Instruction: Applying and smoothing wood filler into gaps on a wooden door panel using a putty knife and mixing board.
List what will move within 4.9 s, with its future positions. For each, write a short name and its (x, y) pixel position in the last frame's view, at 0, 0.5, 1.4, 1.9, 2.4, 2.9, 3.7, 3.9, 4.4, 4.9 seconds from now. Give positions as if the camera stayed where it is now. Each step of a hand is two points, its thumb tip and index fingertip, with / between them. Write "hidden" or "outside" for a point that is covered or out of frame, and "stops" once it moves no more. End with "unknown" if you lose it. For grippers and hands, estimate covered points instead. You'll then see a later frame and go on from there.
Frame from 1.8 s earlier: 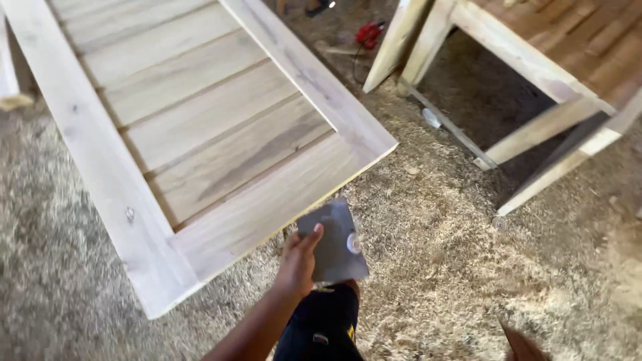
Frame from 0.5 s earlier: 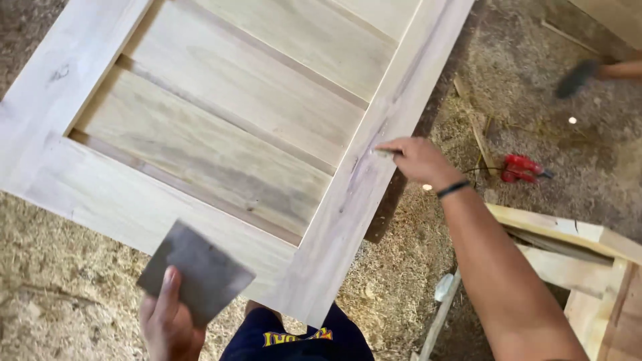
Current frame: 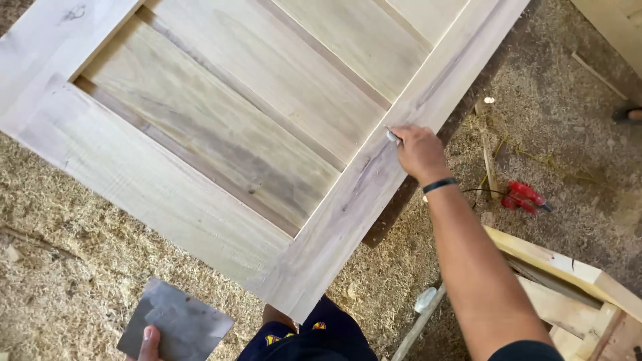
large metal mixing plate: (176, 325) (186, 314) (186, 315) (252, 341) (257, 351) (258, 351) (264, 346) (265, 347) (276, 348) (252, 338)
small metal putty scraper: (393, 137) (368, 177) (384, 192) (391, 137) (388, 155) (393, 173) (380, 175) (376, 182) (387, 177) (370, 215)
left hand: (156, 323)/(156, 302) (158, 315)/(161, 302) (160, 321)/(162, 305) (228, 353)/(231, 344) outside/(226, 356) (252, 358)/(233, 348) (240, 356)/(237, 336) (240, 358)/(238, 339) (252, 360)/(248, 339) (226, 349)/(231, 330)
right hand: (392, 142)/(387, 135) (368, 194)/(367, 166) (388, 198)/(373, 188) (390, 142)/(383, 132) (396, 172)/(376, 168) (411, 189)/(384, 180) (394, 198)/(371, 188) (391, 208)/(366, 197) (387, 186)/(385, 165) (378, 230)/(358, 217)

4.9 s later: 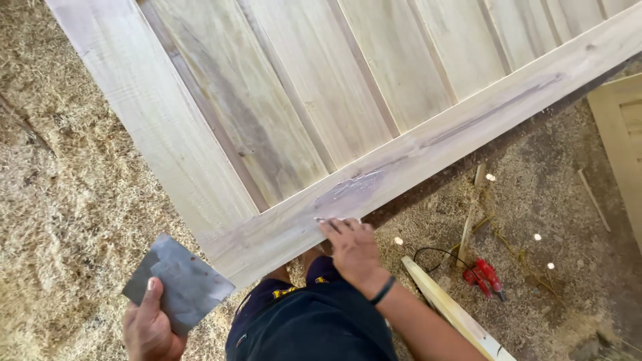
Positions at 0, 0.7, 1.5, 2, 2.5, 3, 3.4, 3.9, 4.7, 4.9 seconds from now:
large metal mixing plate: (179, 285) (278, 279) (270, 319) (254, 336) (251, 337) (295, 358) (407, 330) (423, 322) (430, 313) (433, 313)
small metal putty scraper: (336, 222) (391, 179) (387, 185) (367, 198) (345, 221) (316, 184) (324, 186) (349, 167) (384, 144) (396, 136)
left hand: (149, 283)/(162, 270) (257, 277)/(258, 263) (247, 326)/(252, 310) (229, 343)/(236, 327) (229, 345)/(232, 328) outside/(275, 360) (400, 348)/(386, 336) (418, 340)/(406, 327) (425, 332)/(411, 320) (427, 331)/(412, 318)
right hand: (338, 239)/(325, 219) (390, 206)/(378, 182) (373, 208)/(379, 176) (353, 224)/(356, 190) (354, 238)/(334, 222) (328, 166)/(315, 190) (339, 173)/(334, 198) (364, 153)/(358, 181) (402, 134)/(393, 159) (413, 122)/(405, 153)

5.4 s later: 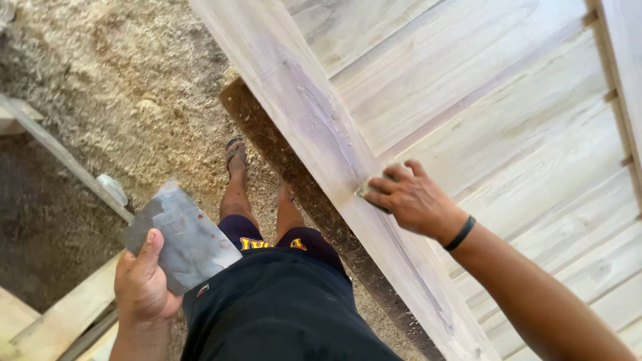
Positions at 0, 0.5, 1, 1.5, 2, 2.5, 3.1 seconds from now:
large metal mixing plate: (182, 238) (254, 196) (275, 138) (271, 138) (278, 124) (273, 104) (363, 207)
small metal putty scraper: (376, 191) (392, 256) (392, 270) (385, 265) (380, 280) (386, 203) (394, 293)
left hand: (154, 233)/(166, 218) (238, 178)/(253, 170) (279, 111)/(289, 110) (282, 111)/(289, 112) (286, 99)/(295, 103) (285, 77)/(296, 78) (385, 193)/(381, 203)
right hand: (384, 197)/(357, 193) (380, 277)/(384, 248) (375, 281)/(393, 261) (364, 268)/(392, 253) (378, 277)/(393, 274) (379, 207)/(398, 210) (355, 313)/(381, 298)

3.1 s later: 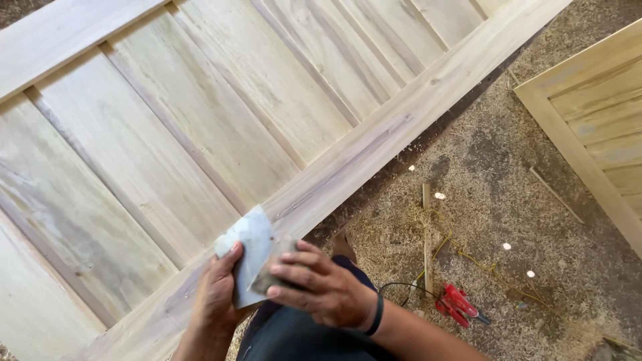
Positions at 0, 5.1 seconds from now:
large metal mixing plate: (249, 255) (477, 157)
small metal putty scraper: (275, 269) outside
left hand: (232, 240)/(248, 235) (481, 161)/(455, 163)
right hand: (294, 299)/(268, 292) (547, 10)/(529, 4)

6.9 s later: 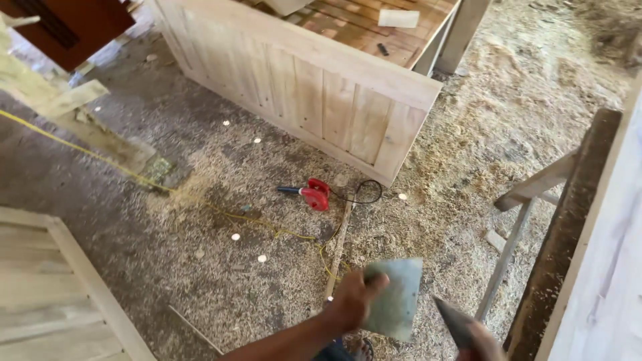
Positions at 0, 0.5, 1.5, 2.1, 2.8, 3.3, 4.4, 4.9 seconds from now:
large metal mixing plate: (391, 298) (312, 223) (341, 48) (371, 49) (369, 53) (373, 51) (373, 59) (305, 66)
small metal putty scraper: hidden (347, 217) (384, 129) (419, 126) (418, 117) (412, 113) (380, 144) (327, 69)
left hand: (388, 286)/(400, 287) (303, 195)/(316, 203) (340, 37)/(335, 48) (377, 34)/(372, 45) (371, 36)/(360, 47) (375, 35)/(365, 48) (372, 47)/(366, 59) (293, 74)/(309, 60)

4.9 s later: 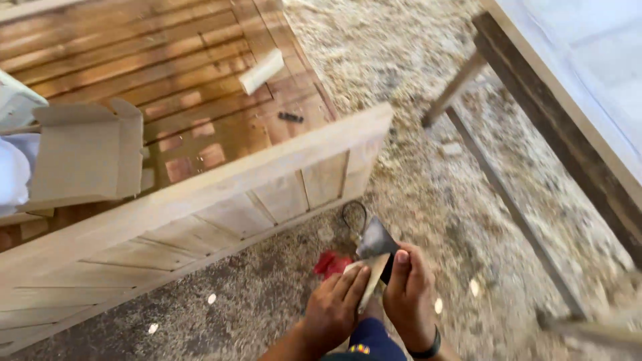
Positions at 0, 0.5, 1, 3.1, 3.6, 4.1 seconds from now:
large metal mixing plate: (368, 277) outside outside hidden hidden hidden
small metal putty scraper: (377, 244) outside outside outside outside outside
left hand: (364, 299)/(366, 267) outside outside unknown
right hand: (409, 247)/(402, 243) outside outside outside outside outside

